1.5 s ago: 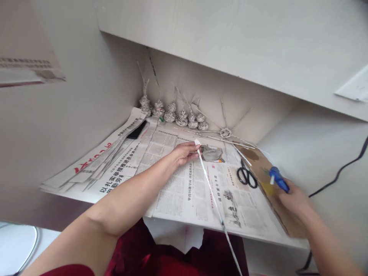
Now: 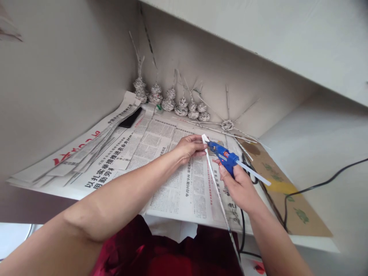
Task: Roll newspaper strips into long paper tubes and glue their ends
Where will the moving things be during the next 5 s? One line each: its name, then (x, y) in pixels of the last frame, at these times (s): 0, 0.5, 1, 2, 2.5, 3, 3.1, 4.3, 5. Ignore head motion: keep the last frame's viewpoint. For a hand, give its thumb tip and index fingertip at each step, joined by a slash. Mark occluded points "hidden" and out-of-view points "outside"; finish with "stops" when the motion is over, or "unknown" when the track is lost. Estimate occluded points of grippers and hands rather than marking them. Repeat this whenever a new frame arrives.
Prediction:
rolled newspaper tube: (220, 199) (220, 200) (219, 200) (220, 202) (223, 204) (224, 204) (223, 204) (223, 197) (227, 194)
blue hot glue gun: (226, 158) (226, 160) (229, 160) (230, 159) (261, 170) (278, 176) (274, 174) (278, 171) (278, 171)
right hand: (222, 168)/(217, 159) (222, 169)/(219, 160) (226, 170)/(223, 161) (227, 169)/(225, 161) unknown

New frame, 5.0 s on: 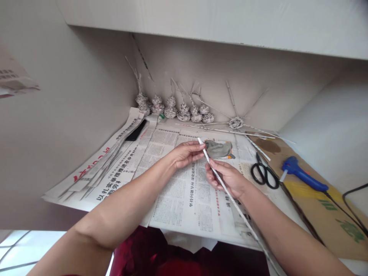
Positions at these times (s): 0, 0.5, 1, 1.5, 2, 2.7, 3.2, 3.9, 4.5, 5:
rolled newspaper tube: (234, 204) (231, 203) (230, 200) (229, 199) (229, 200) (235, 200) (230, 203) (238, 210) (235, 207) (233, 152)
left hand: (204, 147)/(205, 145) (204, 146)/(205, 145) (203, 144)/(203, 144) (204, 144)/(204, 145) (203, 143)/(203, 144) (198, 139)/(198, 141) (192, 133)/(191, 136) (195, 134)/(198, 138) (182, 129)/(185, 129) (196, 140)/(196, 143)
right hand: (210, 160)/(207, 169) (210, 159)/(207, 169) (209, 162)/(208, 172) (211, 160)/(213, 172) (212, 159)/(210, 170) (213, 159)/(213, 172) (211, 159)/(207, 175) (211, 160)/(209, 170) (210, 168)/(210, 179) (244, 142)/(242, 148)

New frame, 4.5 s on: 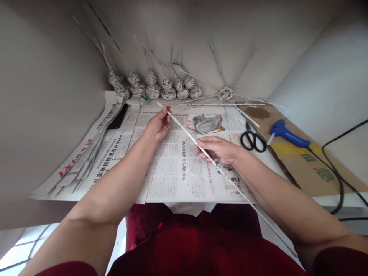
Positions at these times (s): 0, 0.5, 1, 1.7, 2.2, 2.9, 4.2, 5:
rolled newspaper tube: (223, 173) (221, 124) (217, 100) (219, 103) stops
long newspaper strip with headline: hidden hidden hidden hidden (118, 138) (129, 146) (173, 154) (192, 168)
left hand: (165, 107)/(168, 107) (182, 117)/(183, 120) (182, 121)/(185, 123) (176, 111)/(176, 121) (138, 112)/(137, 108) (144, 129)/(140, 128) (169, 126)/(170, 136) (191, 165)/(196, 146)
right hand: (196, 142)/(199, 153) (231, 112)/(229, 118) (219, 95)/(212, 97) (187, 134)/(194, 144) (191, 129)/(193, 139) (189, 131)/(190, 140) (188, 130)/(192, 138) (190, 130)/(186, 134)

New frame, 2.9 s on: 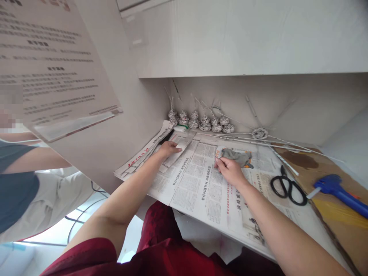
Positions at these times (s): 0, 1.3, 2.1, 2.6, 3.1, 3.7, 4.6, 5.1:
long newspaper strip with headline: (170, 159) (199, 173) (213, 191) (203, 200) (187, 214) (176, 208) (169, 195) (152, 190)
left hand: (182, 150)/(179, 148) (201, 152)/(200, 159) (212, 187)/(219, 172) (193, 216)/(203, 210) (165, 238)/(173, 233) (156, 243)/(153, 248) (133, 220)/(128, 223) (103, 219)/(101, 217)
right hand: (216, 159)/(215, 167) (215, 158)/(218, 166) (217, 159)/(213, 161) (221, 156)/(219, 157) (221, 156)/(222, 156) (232, 154)/(227, 153) (236, 148)/(242, 155) (230, 159)/(230, 157)

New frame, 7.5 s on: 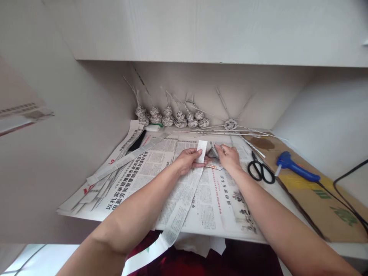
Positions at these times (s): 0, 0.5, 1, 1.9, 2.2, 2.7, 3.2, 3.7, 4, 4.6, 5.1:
right hand: (216, 145)/(218, 154) (210, 156)/(207, 146) (213, 150)/(214, 150) (214, 147)/(212, 146) (215, 155)/(211, 147) (215, 151)/(213, 146) (215, 154)/(209, 150) (212, 153)/(209, 144) (212, 152)/(209, 147) (214, 153)/(209, 150) (212, 149)/(207, 147)

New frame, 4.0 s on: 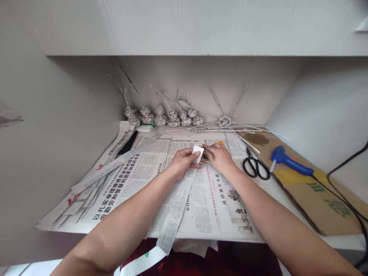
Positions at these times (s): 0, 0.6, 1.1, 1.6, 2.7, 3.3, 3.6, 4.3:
left hand: (202, 153)/(202, 154) (203, 153)/(203, 154) (201, 149)/(201, 151) (203, 151)/(203, 153) (206, 154)/(207, 157) (210, 160)/(207, 160) (208, 157)/(207, 161) (210, 160)/(209, 165)
right hand: (206, 151)/(203, 146) (208, 151)/(203, 149) (205, 148)/(200, 146) (202, 151)/(199, 149) (203, 149)/(203, 150) (200, 150)/(205, 153) (200, 152)/(202, 152) (200, 151)/(205, 155)

